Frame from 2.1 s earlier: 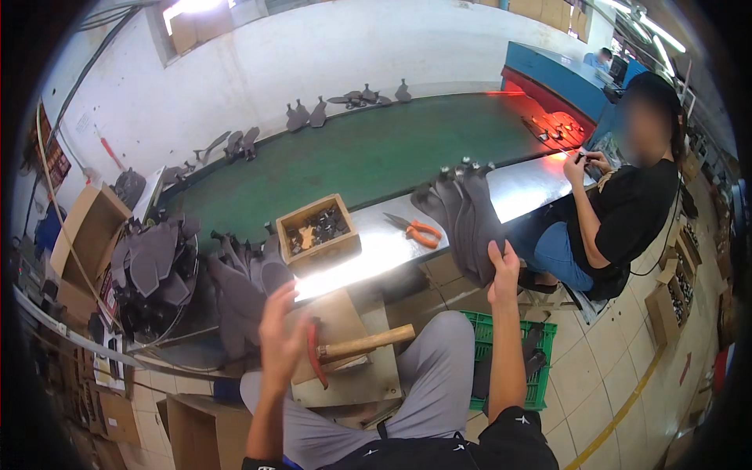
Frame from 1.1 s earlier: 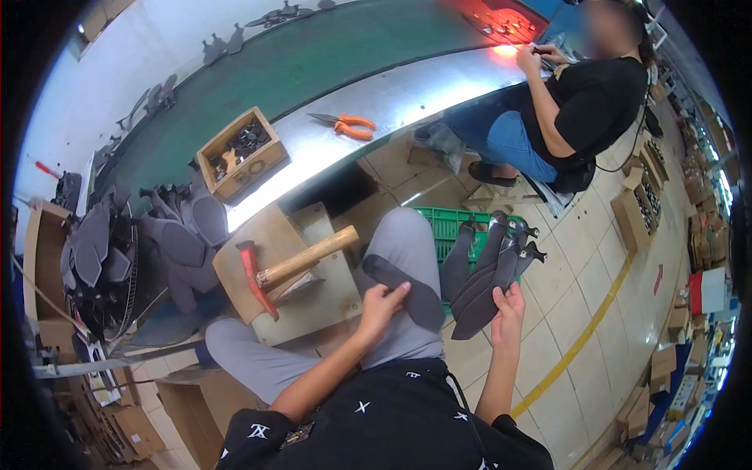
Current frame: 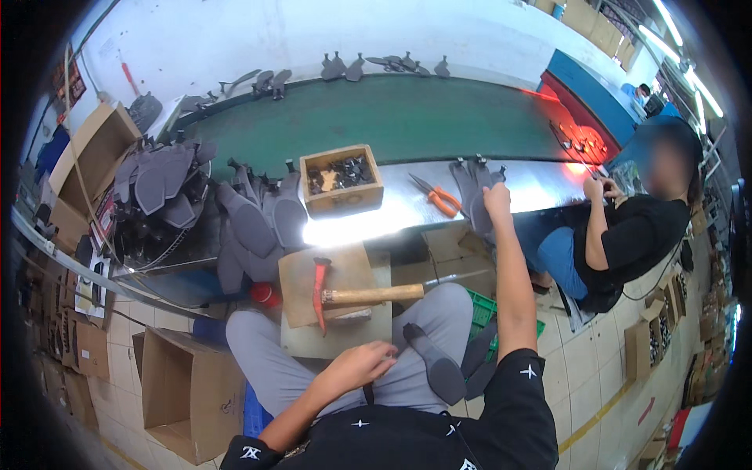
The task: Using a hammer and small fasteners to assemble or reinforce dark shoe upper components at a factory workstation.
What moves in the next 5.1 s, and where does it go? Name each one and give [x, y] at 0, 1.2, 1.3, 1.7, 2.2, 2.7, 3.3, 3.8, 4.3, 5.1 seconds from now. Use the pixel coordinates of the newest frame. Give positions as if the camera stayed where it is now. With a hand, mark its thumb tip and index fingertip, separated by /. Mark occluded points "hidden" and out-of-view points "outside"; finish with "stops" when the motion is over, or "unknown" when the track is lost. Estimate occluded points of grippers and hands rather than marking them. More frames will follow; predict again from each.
red-headed hammer with wooden handle: [356, 296] [356, 296] [356, 296] [433, 307] [477, 337] [475, 303] [413, 285] [353, 239] [341, 256] [347, 272]
dark heeled shoe sole: hidden [331, 340] [324, 332] [335, 308] [336, 305] [336, 305] [336, 305] [340, 311] [341, 319] [340, 321]
small black heel tip with pin: hidden hidden hidden hidden hidden [359, 173] [359, 301] [331, 255] [331, 264] [330, 263]
left hand: [393, 364]/[394, 352] [311, 279]/[312, 274] [316, 282]/[311, 268] [330, 257]/[307, 233] [361, 175]/[356, 171] [359, 177]/[358, 165] [343, 309]/[345, 294] [338, 264]/[331, 250] [339, 270]/[334, 256] [334, 270]/[334, 257]
right hand: [485, 189]/[492, 191] [350, 328]/[350, 287] [371, 314]/[379, 268] [452, 331]/[461, 327] [458, 351]/[454, 347] [452, 305]/[444, 297] [365, 313]/[365, 292] [340, 257]/[339, 246] [344, 265]/[341, 253] [350, 294]/[351, 273]

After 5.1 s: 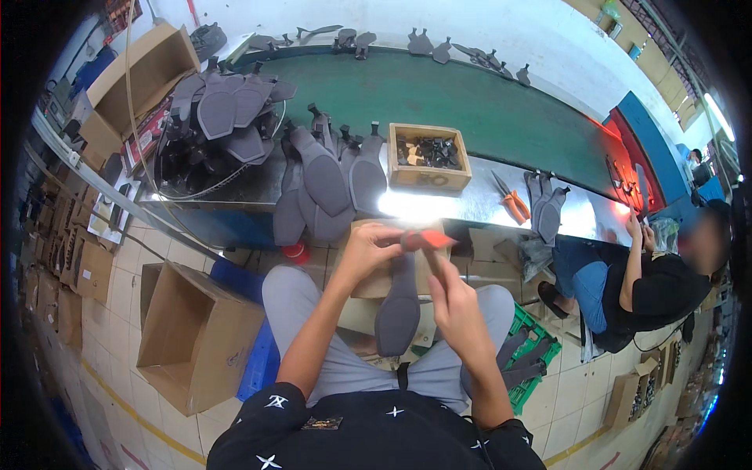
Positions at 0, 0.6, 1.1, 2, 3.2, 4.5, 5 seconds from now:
red-headed hammer with wooden handle: [435, 256] [506, 274] [435, 248] [427, 272] [427, 272] [551, 336] [542, 321]
dark heeled shoe sole: [398, 302] [400, 300] [412, 360] [424, 404] [489, 341] stops
dark heeled shoe sole: hidden hidden hidden hidden [543, 203] [404, 278] [404, 278]
left hand: [404, 249]/[408, 235] [407, 261]/[390, 211] [412, 318]/[416, 308] [448, 383]/[458, 383] [456, 362]/[453, 342] [417, 153]/[417, 145] [408, 150]/[413, 145]
right hand: [432, 280]/[437, 258] [469, 295]/[477, 263] [443, 268]/[444, 241] [479, 355]/[438, 368] [534, 209]/[555, 211] [520, 348]/[520, 341] [512, 321]/[507, 317]

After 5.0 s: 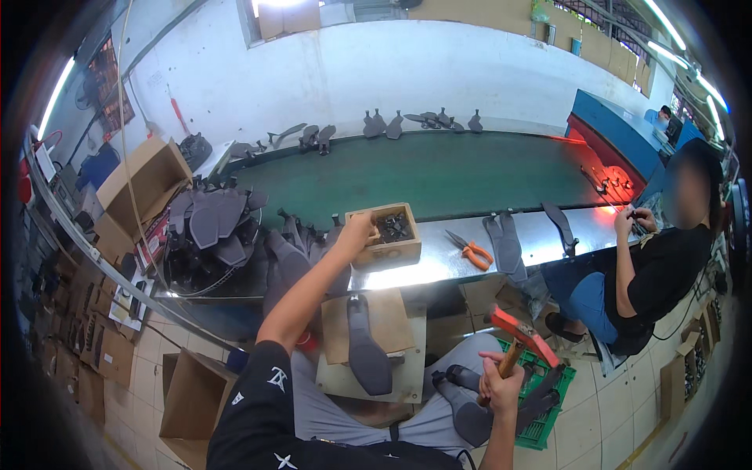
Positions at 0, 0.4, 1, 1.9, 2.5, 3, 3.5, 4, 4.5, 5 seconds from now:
red-headed hammer with wooden handle: [513, 352] [477, 310] [442, 330] [381, 293] [409, 301] [389, 318] [425, 295] [383, 336] stops
dark heeled shoe sole: [365, 347] [365, 347] [365, 347] [390, 360] [389, 360] [389, 362] [388, 361] [397, 431] [369, 427] [373, 434]
small black heel tip with pin: hidden [422, 343] [384, 359] [369, 309] [372, 309] hidden hidden hidden hidden hidden
left hand: [370, 230]/[373, 225] [400, 373]/[404, 371] [372, 386]/[367, 374] [374, 317]/[368, 304] [372, 319]/[371, 306] [377, 329]/[338, 284] [370, 329]/[373, 315] [378, 399]/[377, 405] [370, 426]/[374, 428] [374, 441]/[373, 447]
right hand: [485, 360]/[480, 357] [439, 336]/[431, 322] [395, 371]/[396, 350] [377, 311]/[374, 301] [404, 329]/[405, 312] [397, 344]/[394, 318] [417, 324]/[417, 309] [383, 383]/[369, 358] [375, 421]/[390, 403] [379, 444]/[392, 424]

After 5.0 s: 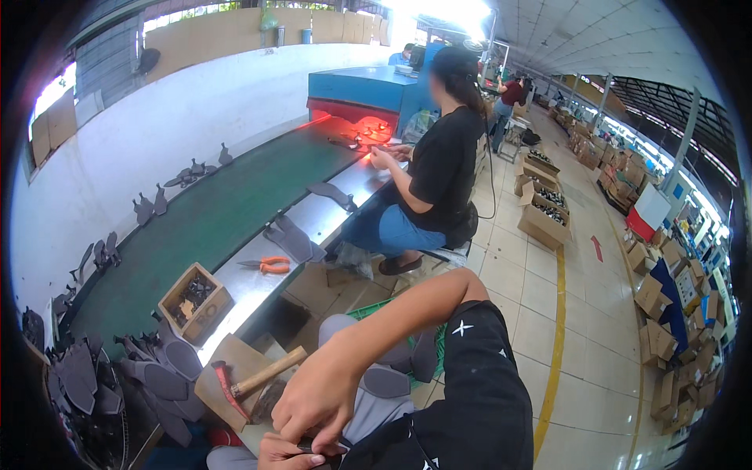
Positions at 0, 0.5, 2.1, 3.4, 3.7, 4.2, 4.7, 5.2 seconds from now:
red-headed hammer with wooden handle: [259, 378] [259, 378] [259, 378] [332, 330] [322, 323] [248, 298] [213, 322] [216, 353]
dark heeled shoe sole: [317, 451] [345, 373] [386, 355] [386, 355] [386, 355] hidden hidden hidden
dark heeled shoe sole: hidden hidden [231, 411] [246, 391] [246, 391] [246, 391] [263, 394] [274, 402]
small black heel tip with pin: hidden hidden hidden hidden [185, 293] [222, 345] [214, 371] [228, 371]
left hand: [316, 453]/[323, 458] [291, 358]/[287, 353] [238, 417]/[230, 401] [195, 314]/[192, 306] [185, 296]/[183, 294] [209, 349]/[216, 347] [221, 373]/[211, 370] [234, 377]/[223, 366]
right hand: [320, 451]/[311, 431] [353, 386]/[342, 377] [270, 378]/[234, 334] [317, 352]/[310, 352] [307, 341]/[298, 337] [233, 350]/[222, 337] [223, 352]/[221, 347] [229, 368]/[220, 363]

